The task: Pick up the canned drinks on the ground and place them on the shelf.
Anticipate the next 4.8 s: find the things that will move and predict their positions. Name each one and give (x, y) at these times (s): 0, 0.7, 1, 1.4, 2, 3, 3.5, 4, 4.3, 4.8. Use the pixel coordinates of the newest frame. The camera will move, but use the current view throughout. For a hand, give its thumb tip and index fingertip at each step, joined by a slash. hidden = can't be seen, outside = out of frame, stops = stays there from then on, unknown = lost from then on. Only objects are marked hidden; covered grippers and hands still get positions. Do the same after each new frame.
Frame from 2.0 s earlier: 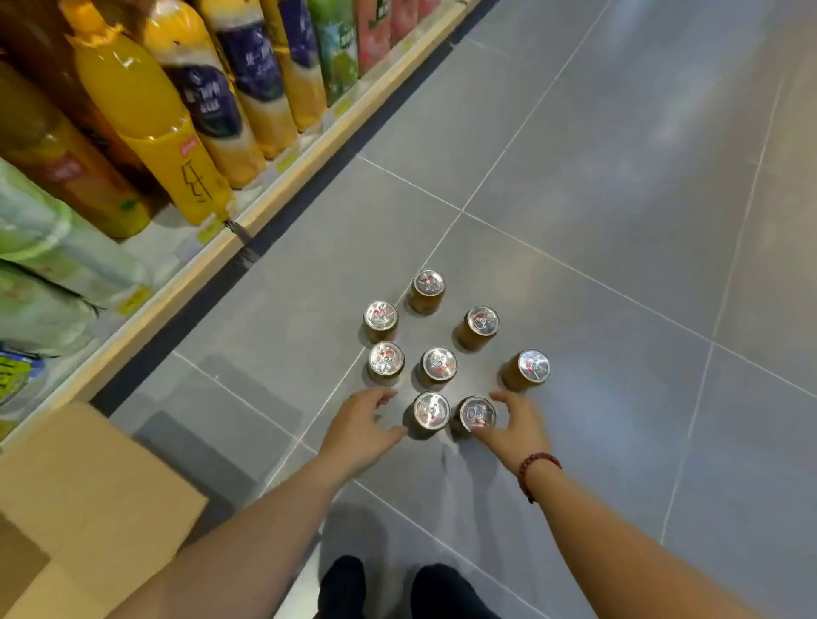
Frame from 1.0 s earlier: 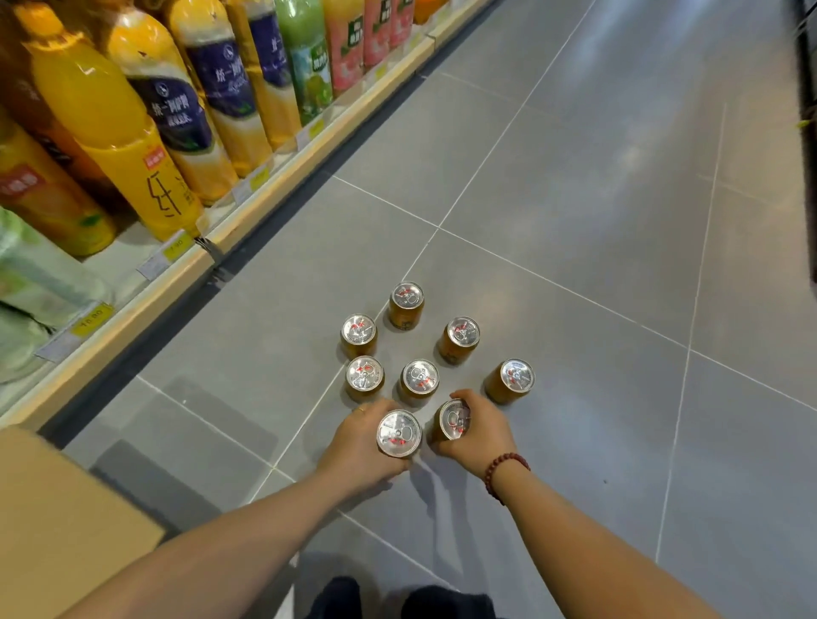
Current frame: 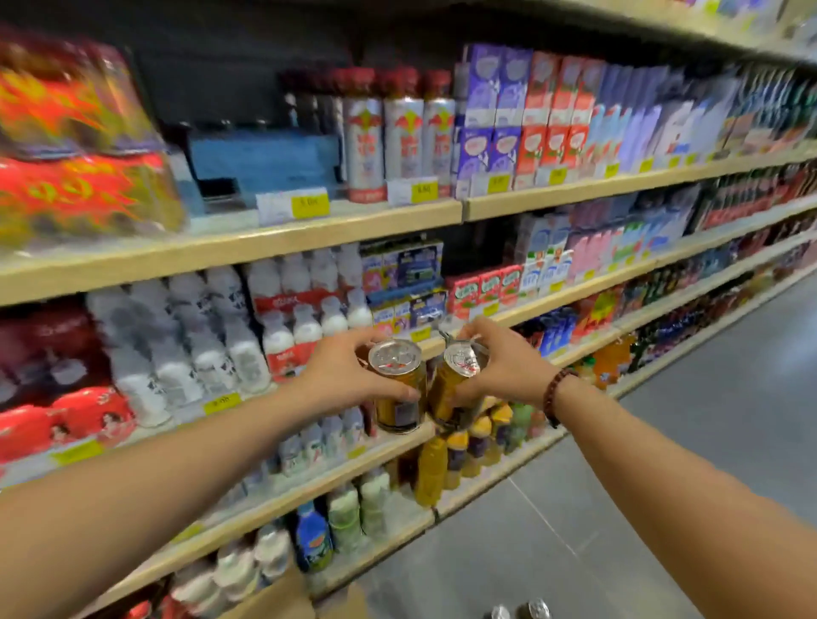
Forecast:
gold Red Bull can: (398, 384) (204, 89) (227, 58) (215, 78) (232, 90) (229, 89) (224, 79) stops
gold Red Bull can: (457, 382) (301, 101) (303, 67) (284, 97) (287, 94) (284, 96) (277, 80) stops
left hand: (424, 394)/(399, 349) (227, 72)/(205, 58) (247, 43)/(210, 24) (239, 60)/(199, 56) (262, 64)/(214, 69) (253, 82)/(217, 66) (228, 71)/(190, 81) (328, 203)/(318, 206) (447, 302)/(438, 310) (518, 503)/(511, 500)
right hand: (443, 392)/(455, 337) (275, 92)/(282, 53) (277, 55)/(284, 25) (277, 76)/(282, 70) (271, 83)/(271, 57) (271, 85)/(266, 63) (267, 57)/(278, 36) (402, 242)/(413, 227) (525, 350)/(531, 339) (590, 558)/(591, 542)

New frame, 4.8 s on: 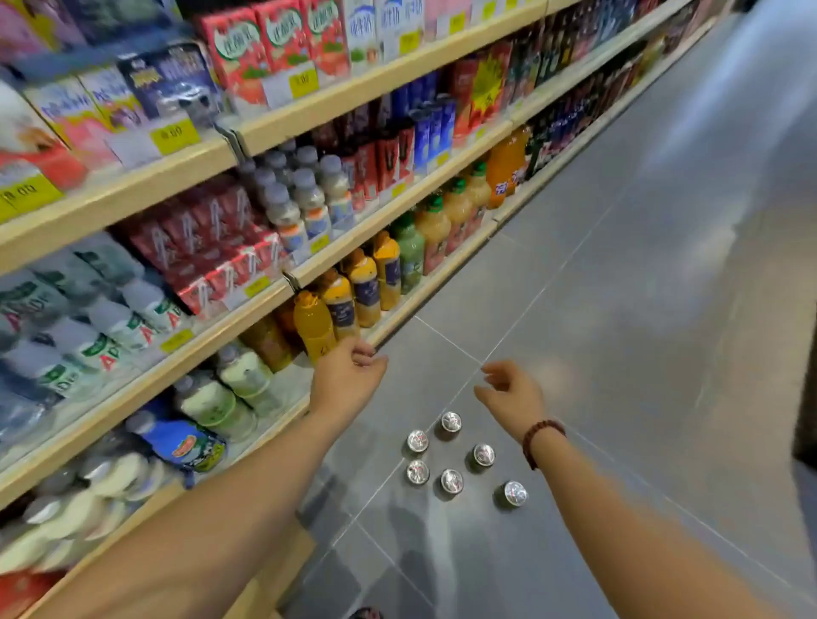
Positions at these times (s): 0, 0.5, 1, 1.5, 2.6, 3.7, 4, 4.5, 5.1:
gold Red Bull can: (451, 484) (451, 484) (442, 486) (439, 464) hidden hidden hidden hidden hidden
left hand: (385, 356)/(376, 355) (425, 469)/(423, 452) (424, 492)/(427, 463) (420, 476)/(419, 449) unknown
right hand: (478, 391)/(479, 373) (454, 485)/(460, 466) (436, 491)/(447, 467) (435, 472)/(440, 448) unknown

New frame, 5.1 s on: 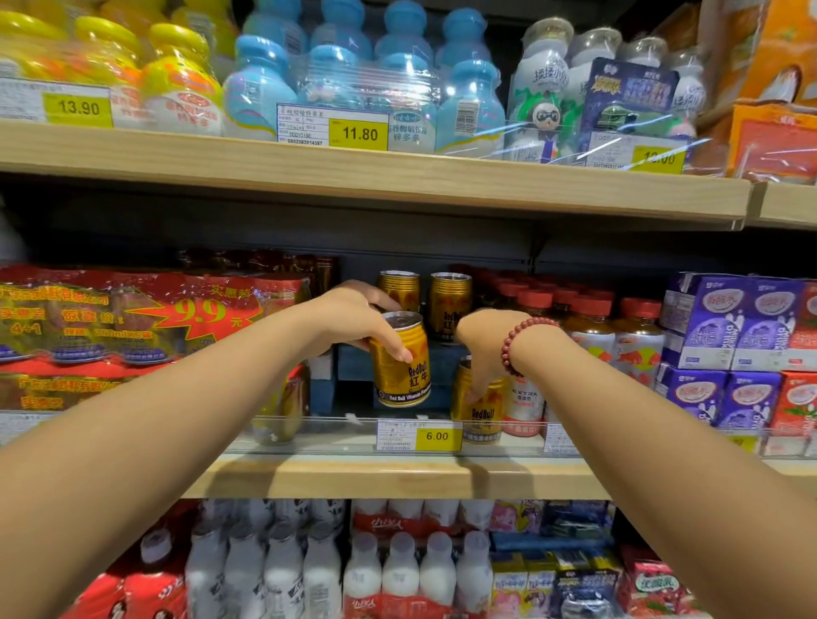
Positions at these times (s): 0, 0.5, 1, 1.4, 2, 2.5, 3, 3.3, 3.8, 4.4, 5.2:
gold Red Bull can: (401, 360) (414, 372) (419, 392) (415, 389) (421, 395) stops
left hand: (407, 356)/(403, 318) (429, 378)/(411, 332) (417, 396)/(425, 355) (418, 396)/(397, 351) outside outside outside outside outside outside outside
right hand: (460, 390)/(457, 339) (415, 360)/(415, 317) (412, 386)/(423, 337) (424, 373)/(441, 326) outside outside outside outside outside outside outside

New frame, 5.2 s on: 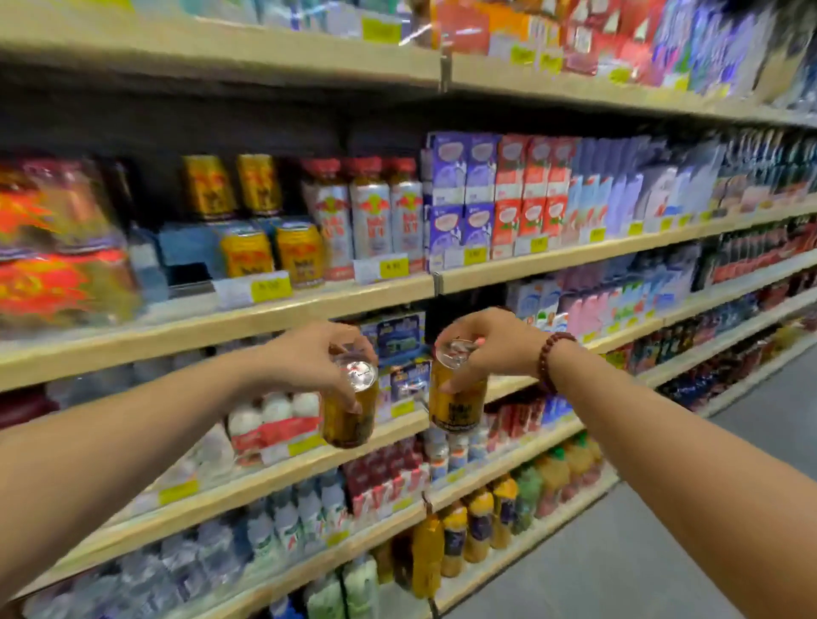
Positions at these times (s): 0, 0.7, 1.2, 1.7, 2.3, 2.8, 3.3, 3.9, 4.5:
gold Red Bull can: (349, 401) (61, 271) (65, 251) (103, 245) (188, 183) (274, 177) (284, 187) stops
gold Red Bull can: (457, 387) (186, 214) (190, 246) (193, 271) (189, 264) stops
left hand: (365, 410)/(380, 364) (80, 258)/(106, 219) (82, 236)/(93, 200) (122, 230)/(124, 195) (207, 171)/(188, 158) (269, 162)/(260, 141) (274, 171)/(266, 149) (273, 184)/(254, 177) (403, 302)/(400, 296)
right hand: (440, 382)/(436, 339) (148, 194)/(165, 164) unknown

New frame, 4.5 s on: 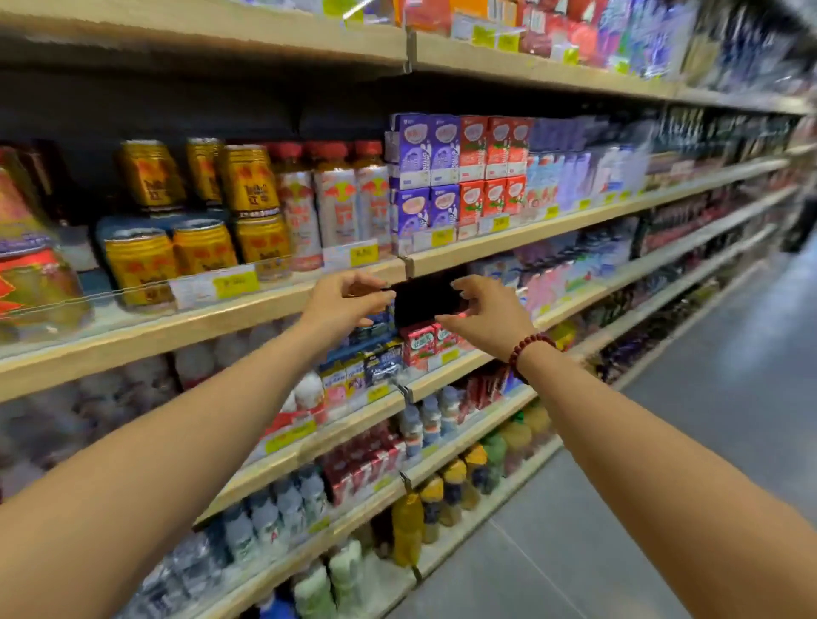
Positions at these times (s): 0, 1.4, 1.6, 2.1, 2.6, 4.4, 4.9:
gold Red Bull can: hidden outside outside outside outside (89, 170) (105, 166)
gold Red Bull can: hidden outside outside outside outside (206, 170) hidden
left hand: (392, 296)/(387, 290) outside outside outside outside (126, 163)/(99, 124) (129, 155)/(88, 139)
right hand: (435, 312)/(452, 283) outside outside outside outside (159, 161)/(170, 125) unknown

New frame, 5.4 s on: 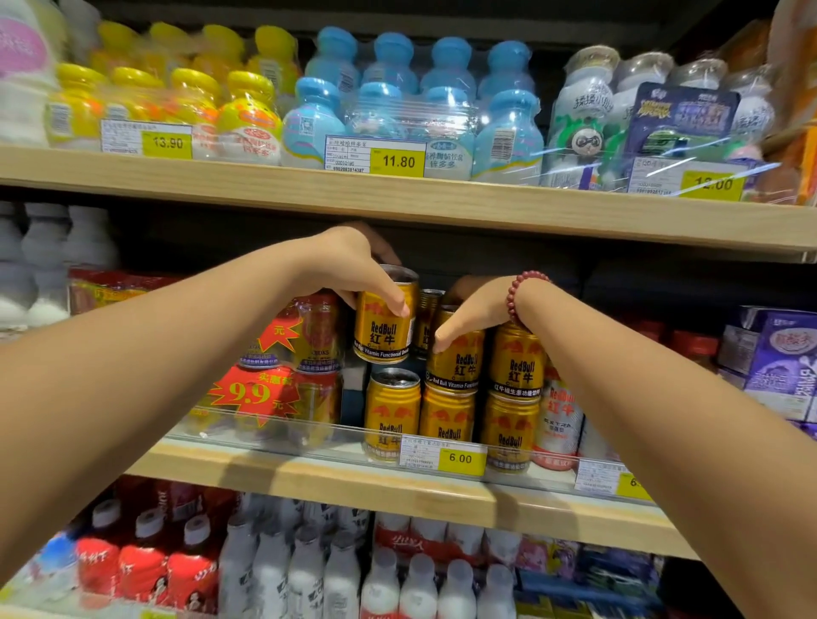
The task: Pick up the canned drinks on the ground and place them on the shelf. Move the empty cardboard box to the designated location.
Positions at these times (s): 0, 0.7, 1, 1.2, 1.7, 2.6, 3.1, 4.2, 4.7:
gold Red Bull can: (386, 315) (397, 345) (397, 343) (397, 342) (397, 346) (397, 346) hidden hidden hidden
left hand: (407, 304)/(396, 286) (417, 338)/(402, 313) (416, 336)/(405, 304) (417, 335)/(396, 291) (365, 314)/(360, 301) outside outside outside outside

